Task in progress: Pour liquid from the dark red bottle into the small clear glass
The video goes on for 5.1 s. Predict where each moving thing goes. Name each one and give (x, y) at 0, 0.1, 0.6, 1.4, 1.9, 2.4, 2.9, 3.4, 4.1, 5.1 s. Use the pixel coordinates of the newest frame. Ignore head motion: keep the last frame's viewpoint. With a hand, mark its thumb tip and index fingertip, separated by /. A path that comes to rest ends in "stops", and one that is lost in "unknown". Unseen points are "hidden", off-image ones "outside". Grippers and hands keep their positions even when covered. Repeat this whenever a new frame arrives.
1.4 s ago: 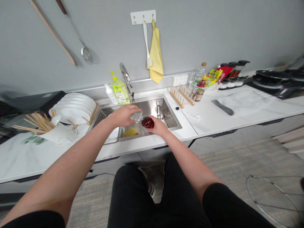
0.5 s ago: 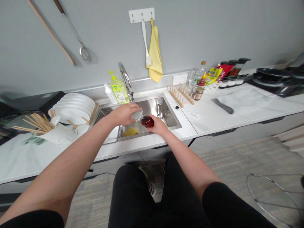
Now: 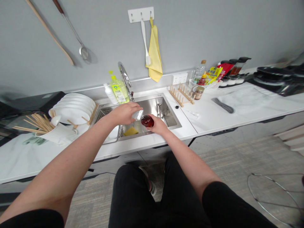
dark red bottle: (148, 122) (148, 122) (148, 122) (149, 121) (149, 121) (149, 121) (149, 121) (149, 121) (147, 121) (202, 115)
small clear glass bottle: (137, 115) (137, 115) (138, 115) (139, 114) (140, 115) (140, 115) (141, 115) (138, 114) (133, 119) (132, 126)
left hand: (134, 119)/(143, 110) (134, 118)/(143, 110) (134, 118)/(144, 110) (135, 117)/(146, 109) (135, 117)/(147, 110) (135, 117)/(146, 111) (136, 116)/(147, 111) (135, 118)/(145, 110) (135, 123)/(129, 113) (134, 128)/(129, 122)
right hand: (147, 129)/(146, 115) (147, 129)/(146, 115) (146, 129)/(146, 115) (147, 128)/(147, 114) (147, 128)/(147, 114) (147, 128)/(147, 114) (146, 128)/(147, 114) (147, 128)/(147, 114) (146, 129)/(147, 115) (196, 118)/(206, 106)

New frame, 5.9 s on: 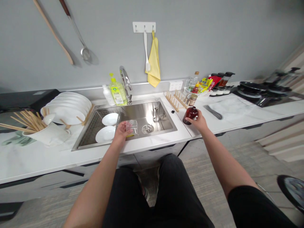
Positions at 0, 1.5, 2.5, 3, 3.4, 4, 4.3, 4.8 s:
white pump top with tube: hidden (206, 109) (145, 117) (138, 124) (134, 122) stops
left hand: (133, 130)/(128, 124) (133, 131)/(128, 124) (134, 133)/(129, 124) (136, 135)/(131, 125) (135, 134)/(129, 124) (132, 132)/(129, 122) (132, 125)/(131, 118) (134, 125)/(135, 118)
right hand: (185, 119)/(194, 109) (205, 112)/(204, 114) (146, 119)/(145, 118) (141, 125)/(139, 125) (135, 125)/(136, 125) (133, 134)/(134, 122) stops

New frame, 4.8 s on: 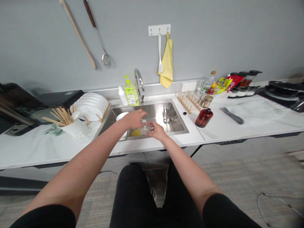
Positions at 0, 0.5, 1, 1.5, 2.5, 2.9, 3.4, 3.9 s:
left hand: (146, 125)/(146, 118) (145, 123)/(145, 121) (148, 122)/(143, 119) (145, 125)/(145, 121) (146, 125)/(147, 121) (147, 124)/(145, 120) (146, 125)/(143, 124) (143, 128)/(145, 127)

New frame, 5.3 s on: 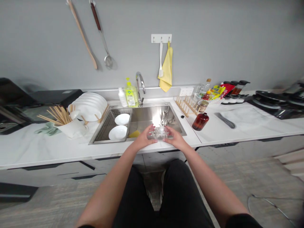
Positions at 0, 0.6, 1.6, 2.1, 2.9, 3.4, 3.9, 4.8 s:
dark red bottle: (200, 122) (200, 122) (200, 122) (200, 122) (200, 122) (200, 121) (193, 123) (165, 125)
small clear glass bottle: (159, 134) (80, 142) (71, 144) (73, 142) (78, 140) stops
white pump top with tube: (159, 129) (76, 137) (66, 141) (69, 138) (75, 137) hidden hidden hidden
small black bottle cap: (182, 117) (182, 117) (182, 117) (182, 117) (182, 117) (182, 117) (175, 117) (154, 117)
left hand: (157, 141)/(154, 125) (91, 142)/(75, 144) (77, 146)/(64, 146) (85, 142)/(68, 147) (137, 138)/(136, 134) (178, 121)/(177, 116) unknown
right hand: (162, 139)/(163, 126) (159, 135)/(159, 130) (162, 135)/(161, 131) (162, 135)/(160, 132) (193, 125)/(213, 120) (193, 124)/(203, 119) (187, 128)/(193, 119) (161, 132)/(166, 120)

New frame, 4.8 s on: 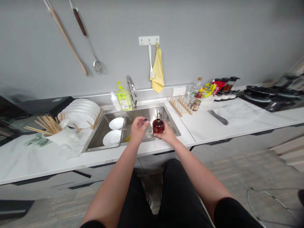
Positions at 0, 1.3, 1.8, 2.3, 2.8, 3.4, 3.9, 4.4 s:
dark red bottle: (158, 127) (146, 129) (145, 129) (146, 129) (146, 129) (159, 119) (185, 120) (178, 120)
small black bottle cap: (146, 120) (142, 125) (142, 126) (142, 125) (142, 125) (161, 113) (188, 114) (181, 114)
left hand: (148, 121)/(146, 119) (143, 125)/(143, 123) (143, 126)/(141, 121) (143, 126)/(142, 122) (144, 126)/(142, 122) (135, 123)/(138, 129) unknown
right hand: (154, 135)/(159, 122) (146, 136)/(146, 125) (145, 136)/(145, 125) (146, 136)/(145, 125) (146, 136)/(146, 126) (154, 126)/(161, 115) (179, 123)/(188, 118) (172, 125)/(179, 117)

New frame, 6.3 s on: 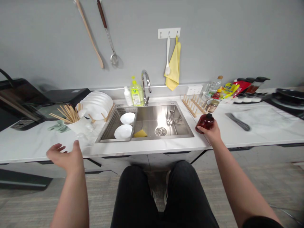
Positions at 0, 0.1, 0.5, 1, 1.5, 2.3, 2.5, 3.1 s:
small clear glass bottle: (82, 141) (82, 141) (81, 140) (155, 131) (157, 129) stops
left hand: (80, 141)/(61, 143) (87, 141)/(67, 143) (92, 140)/(76, 143) (157, 137)/(152, 125) (156, 128)/(154, 125) (157, 128)/(157, 124) (158, 128)/(153, 129) (157, 128)/(157, 126)

